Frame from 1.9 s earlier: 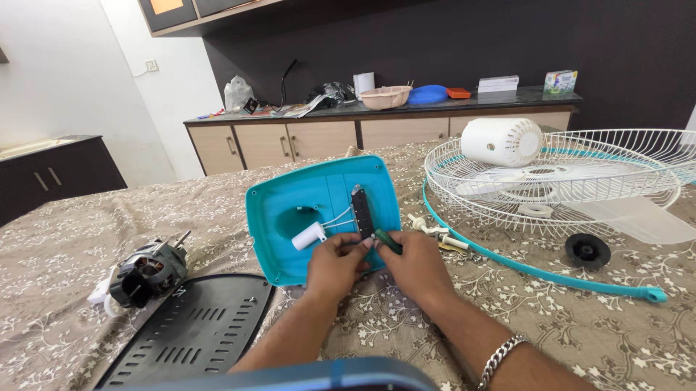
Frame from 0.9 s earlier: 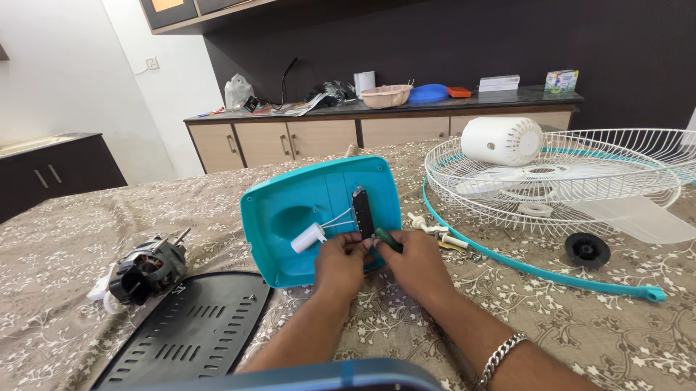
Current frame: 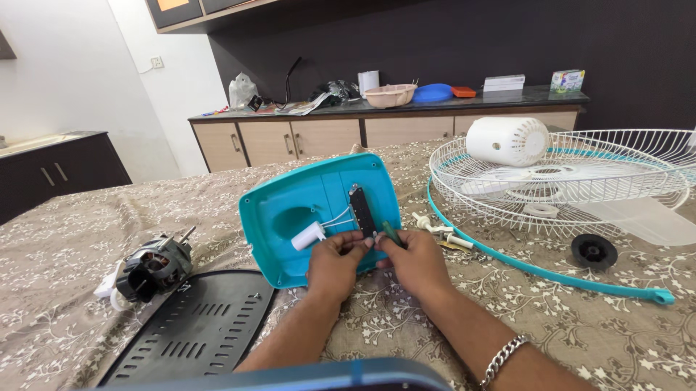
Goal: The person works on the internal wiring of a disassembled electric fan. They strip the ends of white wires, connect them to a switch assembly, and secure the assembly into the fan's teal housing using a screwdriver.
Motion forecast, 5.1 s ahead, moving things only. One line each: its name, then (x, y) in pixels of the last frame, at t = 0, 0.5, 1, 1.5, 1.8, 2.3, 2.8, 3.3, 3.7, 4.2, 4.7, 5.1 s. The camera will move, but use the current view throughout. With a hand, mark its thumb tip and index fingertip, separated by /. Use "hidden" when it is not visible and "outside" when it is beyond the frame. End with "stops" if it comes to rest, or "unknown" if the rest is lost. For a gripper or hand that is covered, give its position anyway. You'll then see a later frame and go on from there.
right hand: (379, 238)/(376, 247) (375, 242)/(374, 247) (374, 243)/(376, 247) (380, 239)/(380, 237) (382, 243)/(379, 240) (380, 238)/(383, 234) (374, 244)/(374, 240) (371, 241)/(375, 240) (371, 242)/(382, 246) (371, 240)/(379, 251) (378, 246)/(382, 242) (375, 251)/(380, 238)

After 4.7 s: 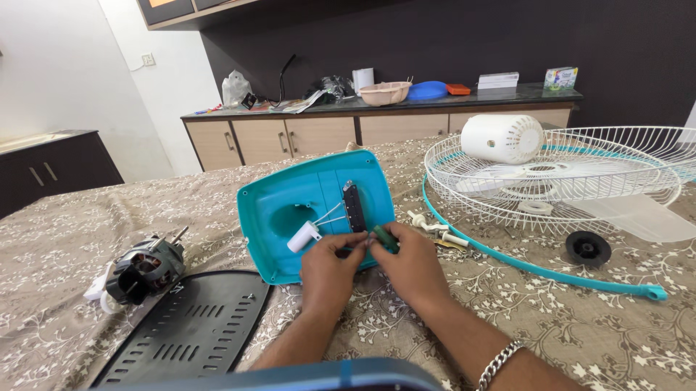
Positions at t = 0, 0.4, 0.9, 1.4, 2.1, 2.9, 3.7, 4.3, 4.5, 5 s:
green-handled screwdriver: (384, 238) (381, 241) (373, 243) (367, 246) (375, 241) (374, 241) (377, 242) (373, 243) (371, 244) (366, 243)
left hand: (366, 243)/(362, 234) (362, 245)/(350, 231) (362, 246)/(343, 230) (361, 248)/(346, 232) (360, 258)/(351, 254) (351, 256)/(348, 258) stops
right hand: (374, 244)/(378, 240) (370, 248)/(376, 236) (371, 251)/(369, 234) (370, 253)/(366, 238) (370, 247)/(382, 242) (365, 249)/(374, 238) stops

